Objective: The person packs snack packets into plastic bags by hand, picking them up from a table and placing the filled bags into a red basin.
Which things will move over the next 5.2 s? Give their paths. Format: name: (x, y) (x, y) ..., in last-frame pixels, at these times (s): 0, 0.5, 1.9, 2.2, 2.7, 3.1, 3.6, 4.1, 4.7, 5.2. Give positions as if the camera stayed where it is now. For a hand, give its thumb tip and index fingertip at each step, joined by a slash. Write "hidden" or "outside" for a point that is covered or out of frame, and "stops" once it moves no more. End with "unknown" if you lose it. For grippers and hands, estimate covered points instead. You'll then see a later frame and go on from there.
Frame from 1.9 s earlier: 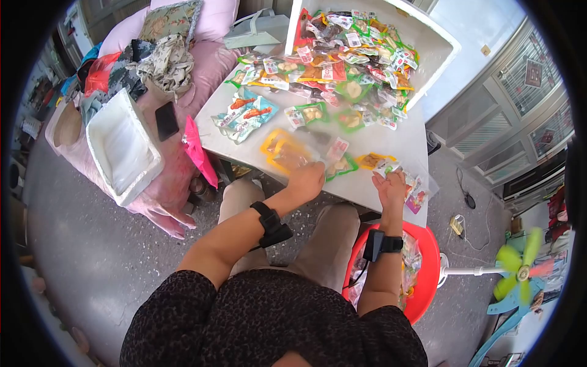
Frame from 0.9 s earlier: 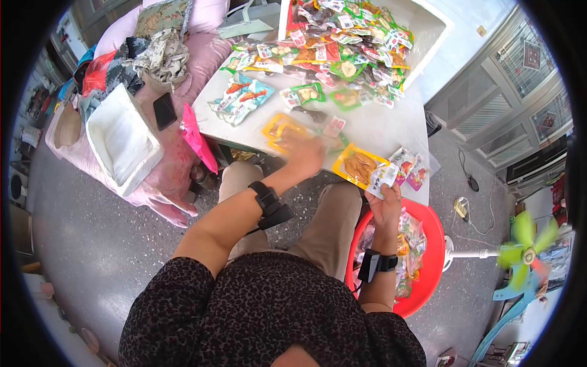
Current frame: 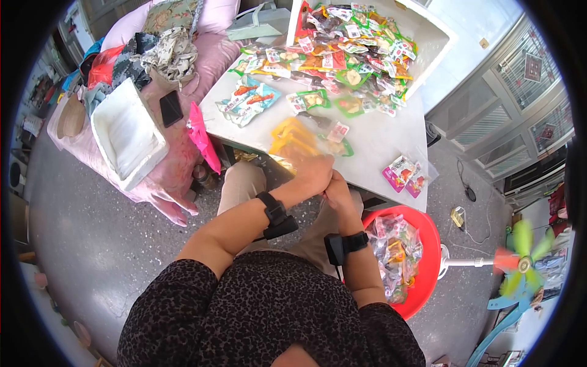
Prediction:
clear plastic bag with yellow packets: (299, 144) (297, 146) (305, 141) (290, 150) (293, 164) (294, 175) (288, 212) (400, 240) (395, 249) (395, 249)
yellow snack packet: (295, 156) (288, 153) hidden (282, 163) (282, 179) (289, 191) (308, 223) (405, 246) hidden hidden
left hand: (329, 166)/(325, 165) (325, 165)/(320, 165) (281, 141)/(286, 133) (273, 125)/(280, 125) (273, 138)/(280, 141) (285, 159)/(291, 167) (300, 199)/(304, 202) (279, 187)/(280, 189) (276, 181)/(276, 184) (274, 181)/(274, 183)
right hand: (320, 173)/(317, 176) (314, 168)/(310, 165) (346, 153)/(349, 147) (333, 146)/(335, 133) (335, 162)/(333, 159) (329, 182)/(331, 174) (331, 220)/(331, 216) (416, 247)/(416, 248) (418, 261)/(418, 262) (377, 236)/(376, 237)

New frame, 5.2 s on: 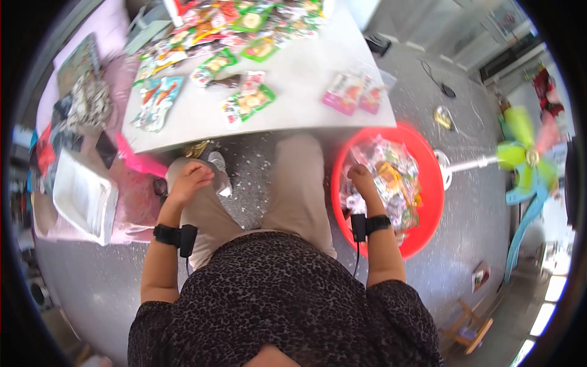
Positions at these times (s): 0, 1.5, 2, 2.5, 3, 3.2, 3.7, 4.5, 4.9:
clear plastic zip bag: hidden hidden (115, 203) (182, 192) (192, 140) (184, 139) (190, 131) (198, 130) (195, 133)
left hand: (204, 168)/(207, 169) (85, 199)/(87, 201) (107, 180)/(115, 175) (138, 172)/(153, 159) (163, 137)/(159, 131) (214, 147)/(208, 137) (225, 141)/(218, 135) (228, 140)/(227, 143) (228, 142)/(226, 143)
right hand: (351, 172)/(351, 172) (273, 169)/(271, 164) (246, 165)/(245, 160) (233, 167)/(225, 166) (222, 125)/(221, 126) (216, 125)/(214, 126) (225, 124)/(219, 127) (232, 127)/(231, 131) (228, 132)/(225, 134)

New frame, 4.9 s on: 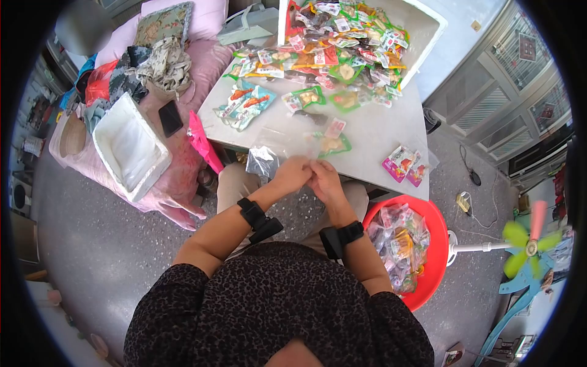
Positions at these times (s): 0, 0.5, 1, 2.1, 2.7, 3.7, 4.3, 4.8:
clear plastic zip bag: (284, 150) (283, 151) (282, 116) (274, 126) (281, 134) (298, 137) (301, 127) (288, 130)
green snack packet: (329, 143) (329, 143) (329, 143) (338, 147) (330, 164) (305, 142) (292, 130) (283, 132)
left hand: (310, 170)/(307, 169) (309, 168)/(308, 170) (285, 139)/(285, 136) (288, 148)/(285, 147) (302, 152)/(300, 152) (316, 161)/(314, 160) (311, 153)/(310, 152) (302, 154)/(300, 153)
right hand: (313, 162)/(309, 162) (316, 164)/(313, 164) (297, 142)/(293, 142) (343, 160)/(355, 153) (343, 165)/(343, 160) (318, 156)/(316, 145) (309, 137)/(305, 130) (320, 144)/(318, 147)

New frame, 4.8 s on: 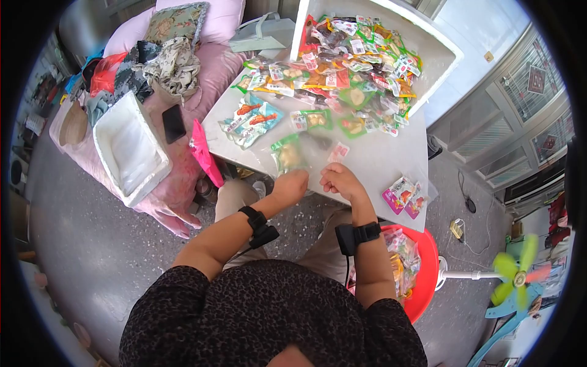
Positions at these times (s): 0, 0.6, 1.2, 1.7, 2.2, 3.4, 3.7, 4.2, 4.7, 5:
clear plastic zip bag: (293, 154) (289, 154) (289, 155) (290, 158) (290, 160) (294, 157) (296, 157) (304, 170) (300, 166) (296, 161)
green snack packet: (288, 154) (288, 154) (289, 156) (289, 158) (290, 158) (291, 157) (292, 157) (293, 166) (288, 160) (289, 156)
green snack packet: (312, 120) (312, 120) (323, 119) (333, 120) (340, 134) (334, 196) (337, 198) (319, 193) (294, 175) (285, 165)
left hand: (306, 180)/(303, 179) (305, 181)/(303, 178) (307, 182)/(306, 179) (305, 194)/(306, 189) (308, 193)/(306, 190) (314, 179)/(314, 178) (317, 181)/(316, 180) (329, 193)/(328, 189) (327, 191)/(324, 190) (321, 182)/(320, 180)
right hand: (324, 173)/(322, 175) (312, 131)/(317, 122) (309, 133)/(332, 120) (326, 128)/(328, 121) (355, 138)/(354, 133) (352, 183)/(348, 183) (348, 193)/(347, 185) (332, 187)/(328, 178) (320, 190)/(314, 184) (319, 164)/(310, 160)

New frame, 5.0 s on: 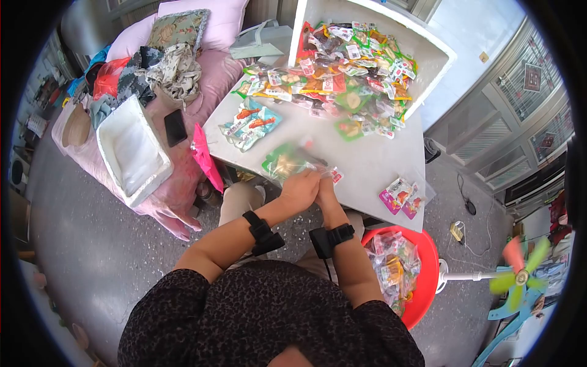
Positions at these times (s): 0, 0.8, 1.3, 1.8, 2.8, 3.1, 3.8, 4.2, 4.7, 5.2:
green snack packet: hidden hidden hidden (268, 72) (312, 180) (312, 192) (317, 205) (342, 205) (337, 198) (327, 194)
left hand: (317, 181)/(316, 180) (282, 106)/(278, 98) (274, 82)/(275, 82) (279, 81)/(280, 81) (313, 214)/(322, 208) (311, 228)/(322, 220) (307, 200)/(314, 195) (309, 203)/(308, 196) (307, 188)/(302, 188) (305, 192)/(303, 190)
right hand: (315, 165)/(307, 162) (328, 173)/(324, 173) (344, 187)/(341, 185) (346, 188)/(343, 185) (323, 189)/(318, 186) (329, 200)/(330, 196) (335, 211)/(333, 202) (353, 211)/(351, 200) (348, 202)/(346, 194) (337, 194)/(335, 184)

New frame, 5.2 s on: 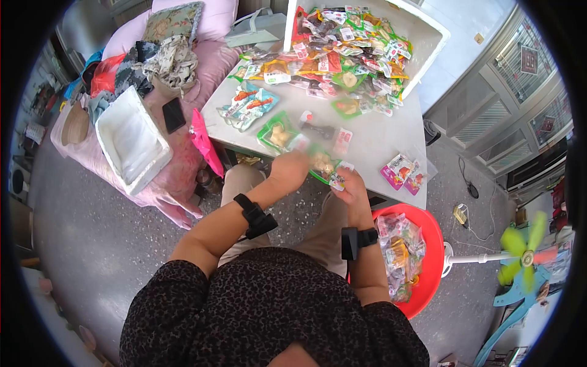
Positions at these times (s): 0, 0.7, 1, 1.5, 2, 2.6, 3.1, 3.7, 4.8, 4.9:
clear plastic zip bag: (286, 138) (296, 139) (294, 136) (298, 135) (302, 137) (305, 134) (300, 134) (301, 139) (299, 189) (297, 184)
green snack packet: (327, 168) (300, 141) (295, 135) (293, 132) (292, 125) (294, 129) (288, 125) (283, 129) (294, 199) (291, 194)
left hand: (305, 165)/(303, 164) (306, 171)/(305, 168) (306, 167)/(305, 165) (308, 167)/(307, 165) (300, 149)/(301, 129) (274, 130)/(269, 114) (294, 163)/(303, 141) (289, 148)/(293, 136) (274, 161)/(275, 161) (273, 163)/(273, 163)
right hand: (338, 167)/(334, 158) (317, 155)/(316, 148) (315, 139)/(308, 134) (314, 138)/(310, 139) (318, 139)/(310, 136) (322, 144)/(320, 144) (317, 144)/(316, 144) (330, 150)/(333, 145) (337, 178)/(336, 174) (337, 187)/(338, 184)

